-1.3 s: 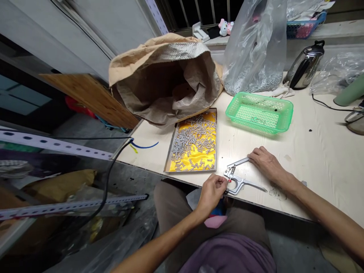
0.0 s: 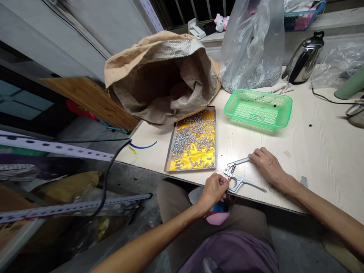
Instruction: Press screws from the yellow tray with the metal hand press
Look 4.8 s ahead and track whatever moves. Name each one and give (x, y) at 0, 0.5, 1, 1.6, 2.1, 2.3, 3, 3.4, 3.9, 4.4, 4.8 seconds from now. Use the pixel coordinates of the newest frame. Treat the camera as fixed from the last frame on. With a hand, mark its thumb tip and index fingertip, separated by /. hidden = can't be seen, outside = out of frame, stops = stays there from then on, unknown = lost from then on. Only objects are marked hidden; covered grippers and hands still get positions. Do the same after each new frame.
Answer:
silver metal hand press: (237, 177) (237, 179) (241, 176) (242, 172) (229, 170) (232, 170) (235, 171) (236, 169) (237, 167) (238, 167) (234, 168)
yellow tray of screws: (193, 141) (193, 141) (193, 141) (193, 141) (191, 141) (185, 145) (179, 145) stops
left hand: (226, 185)/(227, 187) (225, 184)/(227, 187) (241, 180)/(244, 161) (243, 176)/(241, 169) (199, 168)/(198, 170) (184, 171)/(184, 173) (221, 173)/(222, 173) (230, 137)/(230, 132) (181, 154)/(184, 154) (188, 153)/(190, 155) (201, 163)/(202, 164)
right hand: (252, 157)/(252, 161) (246, 188)/(250, 162) (248, 177)/(244, 161) (243, 173)/(247, 169) (245, 163)/(241, 154) (247, 156)/(242, 154) (251, 154)/(245, 152) (253, 153)/(244, 152) (252, 154)/(245, 151) (250, 153)/(245, 150) (249, 152)/(243, 150)

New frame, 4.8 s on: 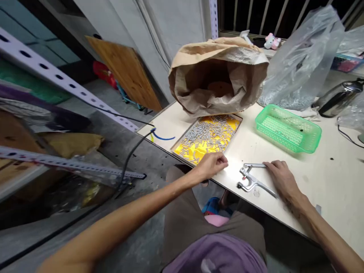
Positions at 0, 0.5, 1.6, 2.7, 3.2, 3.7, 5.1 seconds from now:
silver metal hand press: (250, 177) (249, 179) (248, 182) (251, 183) (252, 185) (251, 185) (245, 175)
small metal screw: hidden (242, 180) (241, 185) (242, 186) (243, 188) (243, 187) hidden
left hand: (225, 163)/(225, 164) (241, 180)/(240, 182) (238, 187)/(238, 190) (239, 190)/(240, 193) (238, 190)/(239, 193) (246, 189)/(244, 184) (268, 205)/(266, 189)
right hand: (271, 167)/(263, 163) (269, 167)/(260, 162) (266, 169)/(258, 163) (270, 170)/(261, 164) (258, 196)/(260, 169) (259, 191)/(261, 175) (263, 167)/(262, 168)

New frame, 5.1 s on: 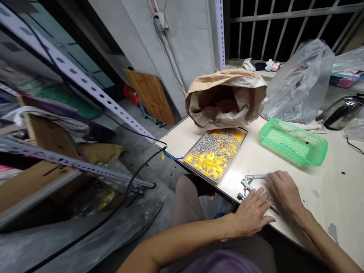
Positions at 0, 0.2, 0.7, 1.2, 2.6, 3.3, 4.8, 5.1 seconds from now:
silver metal hand press: (249, 185) (250, 188) (254, 182) (242, 183) (253, 183) (251, 185) (259, 194) (261, 197)
left hand: (273, 218)/(271, 200) (236, 176)/(236, 177) (217, 156)/(216, 160) (215, 159)/(215, 161) (243, 183)/(243, 185) (244, 186)/(243, 189) (260, 197)/(266, 181) (261, 200)/(267, 184)
right hand: (267, 177)/(266, 179) (258, 194)/(259, 190) (263, 190)/(261, 191) (244, 194)/(247, 191) (258, 192)/(259, 190) (262, 193)/(257, 187) (259, 197)/(259, 184) (263, 202)/(266, 187)

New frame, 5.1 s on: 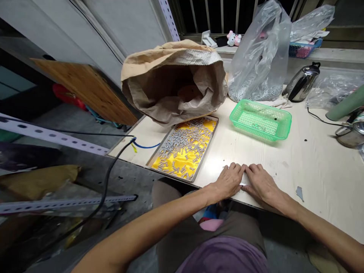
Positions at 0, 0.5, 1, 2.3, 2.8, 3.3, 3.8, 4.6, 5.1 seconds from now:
silver metal hand press: (242, 180) (243, 178) (232, 173) (238, 166) (238, 166) (236, 167) (238, 169) (230, 160) (228, 161)
small metal screw: hidden hidden hidden (190, 157) (178, 152) (198, 166) hidden hidden hidden
left hand: (240, 184)/(244, 167) (240, 179)/(242, 171) (186, 157)/(188, 160) (192, 160)/(192, 162) (176, 148)/(174, 151) (196, 169)/(198, 167) (222, 169)/(220, 171) (220, 169)/(214, 173) (220, 165)/(214, 170)
right hand: (243, 185)/(244, 170) (243, 179)/(243, 170) (240, 178)/(238, 176) (188, 157)/(192, 158) (181, 147)/(187, 153) (230, 166)/(230, 169) (249, 173)/(247, 174) (241, 164)/(238, 165) (224, 171)/(223, 163)

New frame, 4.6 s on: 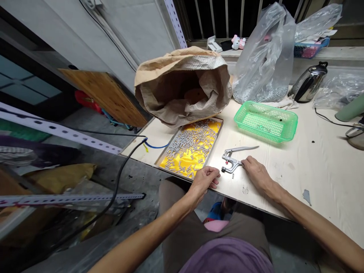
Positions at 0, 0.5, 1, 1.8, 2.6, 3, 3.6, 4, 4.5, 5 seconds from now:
silver metal hand press: (234, 162) (232, 162) (232, 166) (233, 172) (231, 175) (232, 175) (243, 175) (242, 169) (231, 168) (242, 171)
left hand: (224, 169)/(218, 173) (224, 166)/(218, 171) (221, 160)/(218, 165) (223, 176)/(224, 180) (224, 181)/(222, 185) (224, 181)/(222, 186) (239, 177)/(241, 171) (241, 172)/(242, 167) (225, 173)/(219, 175) unknown
right hand: (245, 165)/(242, 166) (228, 172)/(227, 164) unknown

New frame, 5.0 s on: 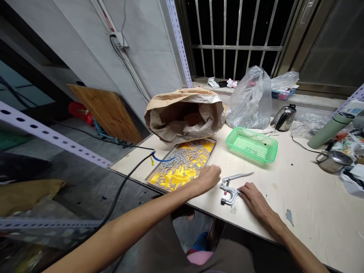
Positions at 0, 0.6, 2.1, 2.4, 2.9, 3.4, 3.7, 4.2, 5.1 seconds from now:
silver metal hand press: (232, 190) (231, 189) (229, 188) (223, 191) (222, 189) (222, 191) (222, 191) (222, 191) (226, 193)
small metal screw: hidden hidden hidden (207, 179) (216, 192) (216, 194) (216, 194) (215, 196) (220, 198)
right hand: (240, 191)/(237, 193) (239, 192)/(236, 190) (237, 190)/(239, 195) (235, 192)/(236, 197) (234, 193)/(234, 197) (233, 194)/(233, 197) (233, 194)/(233, 197) (233, 194)/(233, 197) (236, 194)/(232, 193)

